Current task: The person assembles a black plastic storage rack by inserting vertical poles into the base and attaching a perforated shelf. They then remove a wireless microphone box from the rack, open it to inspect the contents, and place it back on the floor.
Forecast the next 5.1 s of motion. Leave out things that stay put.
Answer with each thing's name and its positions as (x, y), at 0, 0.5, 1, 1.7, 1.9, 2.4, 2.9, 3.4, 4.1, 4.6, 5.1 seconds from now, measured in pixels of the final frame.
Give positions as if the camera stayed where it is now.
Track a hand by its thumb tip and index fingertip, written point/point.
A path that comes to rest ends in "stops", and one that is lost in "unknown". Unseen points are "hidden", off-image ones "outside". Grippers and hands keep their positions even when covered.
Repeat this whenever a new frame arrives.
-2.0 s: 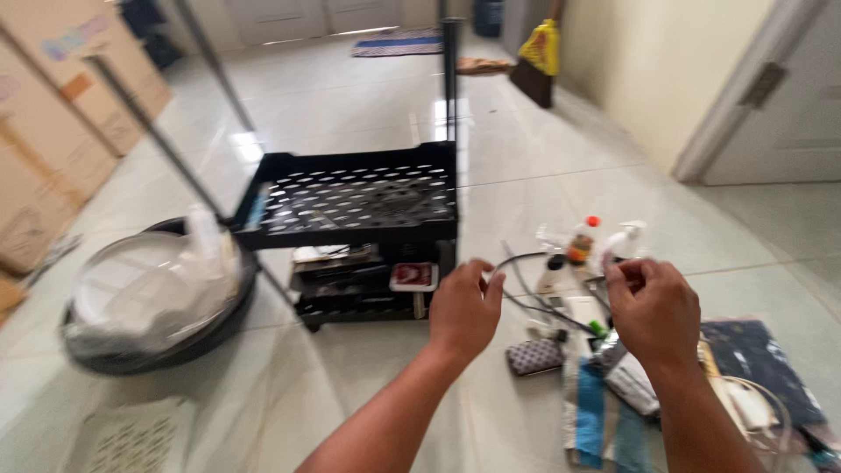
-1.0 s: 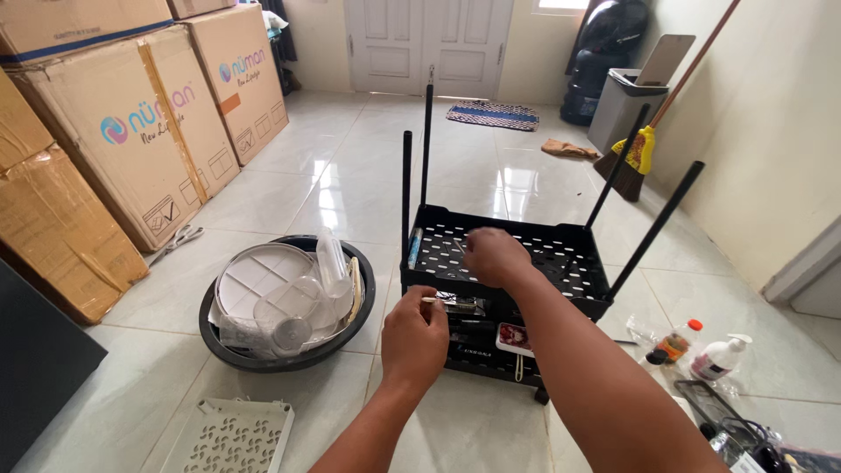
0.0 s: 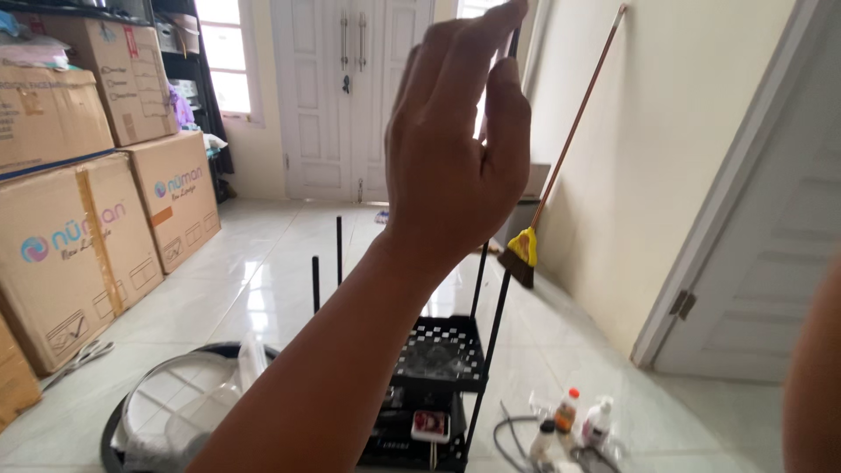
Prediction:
small thin white stick: (606, 208) outside hidden hidden hidden hidden hidden hidden hidden hidden hidden
left hand: (495, 90)/(500, 39) (447, 149)/(430, 95) (436, 213)/(429, 202) (297, 334)/(297, 336) (298, 339)/(297, 339) (287, 347)/(288, 346) (316, 357)/(315, 354) (426, 423)/(427, 432) outside outside outside
right hand: (707, 48)/(772, 12) outside (704, 152)/(707, 147) (373, 350)/(379, 350) (361, 338)/(365, 337) (363, 334)/(368, 334) (353, 346)/(356, 362) (441, 443)/(442, 449) outside outside outside

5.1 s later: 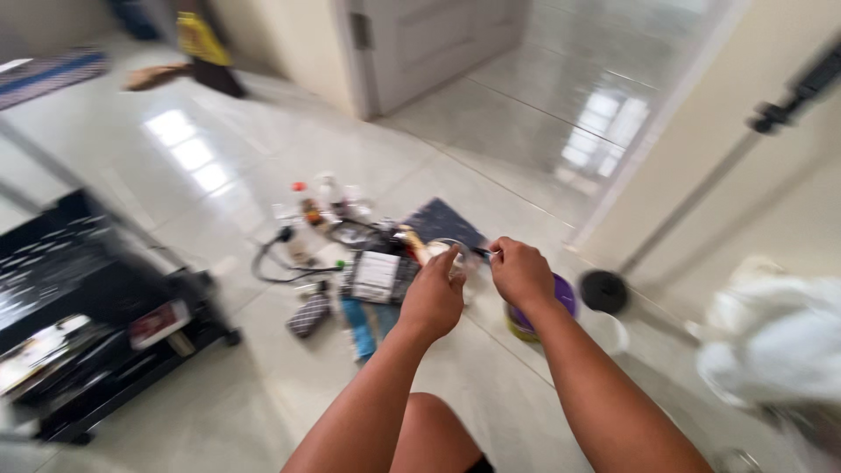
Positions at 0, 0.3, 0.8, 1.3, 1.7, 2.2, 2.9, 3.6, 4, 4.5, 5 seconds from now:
black wheeled rack base: (118, 365) (118, 365) (118, 365) (118, 365) (118, 365) (118, 365) (118, 365) (118, 365) (120, 341) (104, 400) (115, 439)
black perforated shelf: (33, 276) (33, 276) (33, 276) (33, 276) (33, 276) (33, 276) (33, 276) (33, 276) (5, 261) outside outside
black pole: outside outside outside outside outside outside outside outside (58, 148) (93, 182) (57, 224)
black pole: (8, 103) (8, 103) (8, 103) (8, 103) (8, 103) (8, 103) (8, 103) (8, 103) outside outside (21, 132)
blue and white tube: outside outside outside outside outside (111, 346) (420, 277) (405, 271) stops
left hand: (459, 275)/(455, 246) (174, 291)/(176, 293) outside outside outside (69, 394)/(87, 398) (358, 299)/(359, 300) (9, 391)/outside outside outside outside
right hand: (492, 254)/(493, 252) (259, 257)/(273, 254) outside outside outside (73, 370)/(81, 367) (419, 280)/(425, 279) (253, 278)/(271, 270) (130, 266)/(147, 256) (150, 298)/(160, 306) (96, 312)/(130, 297)

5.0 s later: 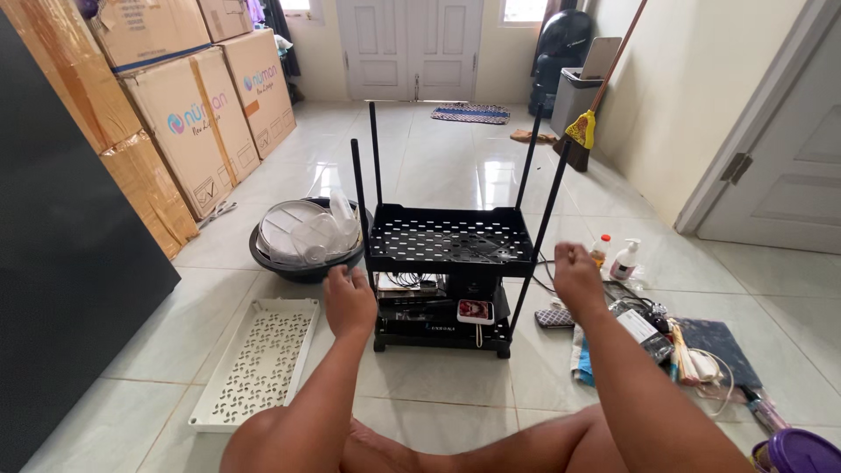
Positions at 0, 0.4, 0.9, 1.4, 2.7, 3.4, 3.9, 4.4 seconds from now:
black pole: (551, 201) (551, 201) (563, 200) (556, 206) (504, 185) (527, 167) (533, 170) (533, 163)
left hand: (363, 270)/(349, 269) (514, 261)/(503, 244) (566, 207)/(568, 215) (555, 204)/(557, 209) (527, 174)/(515, 179) (533, 164)/(530, 171) (536, 164)/(534, 169) (541, 155)/(539, 161)
right hand: (556, 246)/(557, 251) (546, 252)/(543, 247) (533, 273)/(539, 246) (515, 285)/(519, 264) (541, 222)/(551, 227) (501, 228)/(502, 227) (507, 237)/(516, 235) (512, 236)/(518, 233)

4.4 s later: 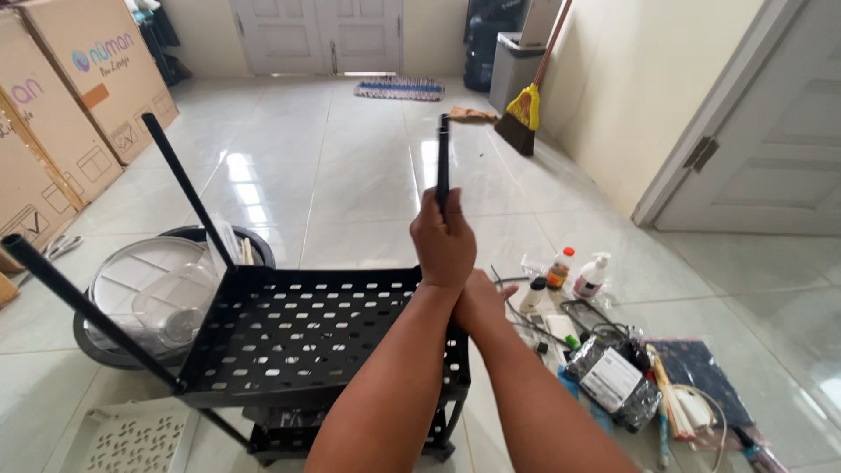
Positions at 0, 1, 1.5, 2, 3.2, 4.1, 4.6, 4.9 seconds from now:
black wheeled rack base: (302, 434) (348, 429) (305, 408) stops
black perforated shelf: (328, 335) (373, 311) (402, 297) (329, 312) stops
black pole: (443, 204) (206, 319) (105, 459) (175, 452) outside stops
black pole: (443, 191) (235, 302) (117, 462) hidden hidden outside stops
black pole: (95, 315) (192, 261) (280, 223) (280, 223) (267, 248) (140, 181) (118, 368) (156, 427)
black pole: (189, 191) (228, 177) (253, 171) stops
left hand: (457, 184)/(456, 193) (273, 266)/(299, 271) (196, 415)/(214, 414) (199, 446)/(189, 433) (289, 354)/(286, 332) (273, 352)/(279, 326) (146, 367)/(183, 353) (196, 404)/(194, 406)
right hand: (433, 287)/(443, 276) (469, 268)/(474, 261) (461, 241)/(494, 218) (238, 345)/(260, 308) (222, 287)/(239, 311) (184, 209)/(201, 240) (162, 410)/(180, 382) (226, 444)/(254, 433)

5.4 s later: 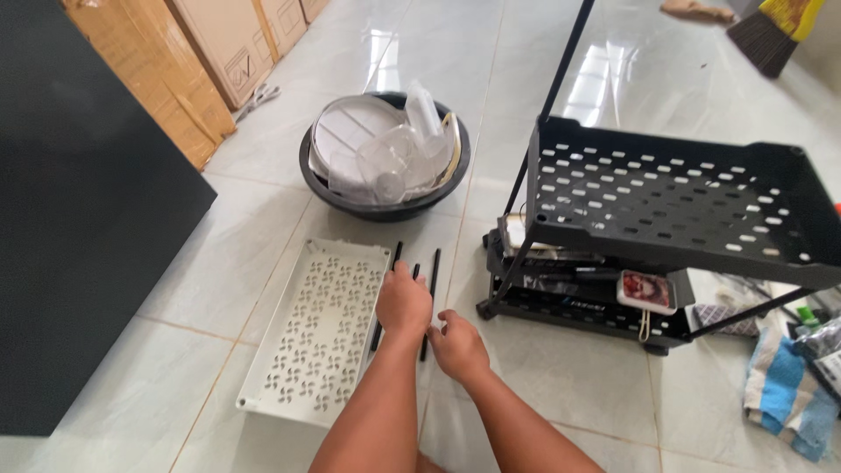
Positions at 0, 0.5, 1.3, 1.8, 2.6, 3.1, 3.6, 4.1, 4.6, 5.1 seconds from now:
black perforated shelf: (677, 200) (677, 200) (677, 200) (677, 200) (677, 200) (677, 200) (716, 215) (699, 217) stops
black pole: (430, 305) (406, 313) stops
black pole: (410, 313) (392, 336) stops
black pole: (569, 53) (569, 53) outside (465, 95) (390, 320) (397, 330) stops
left hand: (420, 277)/(405, 269) (529, 154)/(502, 130) (560, 150)/(550, 129) (486, 118)/(502, 119) (391, 308)/(391, 307) (447, 279)/(429, 270) (532, 255)/(551, 262) (528, 250)/(548, 265) (528, 251)/(542, 276) (540, 251)/(548, 256)
right hand: (429, 329)/(441, 320) (641, 41)/(638, 43) (598, 31)/(571, 56) (508, 143)/(485, 162) (489, 344)/(498, 355) (553, 318)/(560, 320) (557, 249)/(573, 240) (538, 250)/(554, 254) (535, 245)/(551, 254) (650, 295)/(656, 292)

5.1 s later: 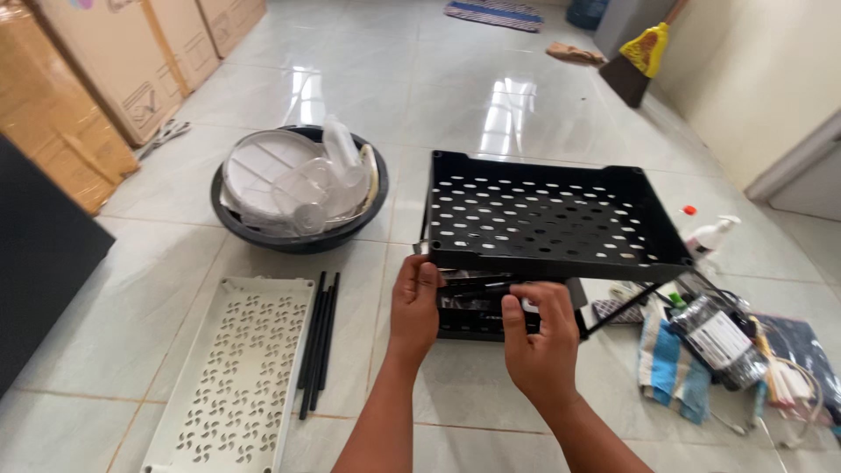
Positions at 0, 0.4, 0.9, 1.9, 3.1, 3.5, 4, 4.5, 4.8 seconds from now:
black perforated shelf: (549, 217) (549, 217) (549, 217) (549, 227) (554, 226) (570, 217) (563, 217) stops
left hand: (430, 269)/(441, 272) (437, 281)/(418, 273) (579, 324)/(567, 311) (543, 271)/(540, 265) (424, 276)/(431, 276) (430, 277)/(437, 277) (428, 273)/(435, 273) (415, 283)/(396, 277) (425, 300)/(402, 278)
right hand: (516, 298)/(522, 295) (651, 326)/(641, 323) (651, 312)/(632, 301) (583, 268)/(584, 263) (518, 277)/(462, 254) (523, 268)/(465, 238) (530, 313)/(516, 303) (629, 302)/(616, 294) (619, 305)/(610, 300)

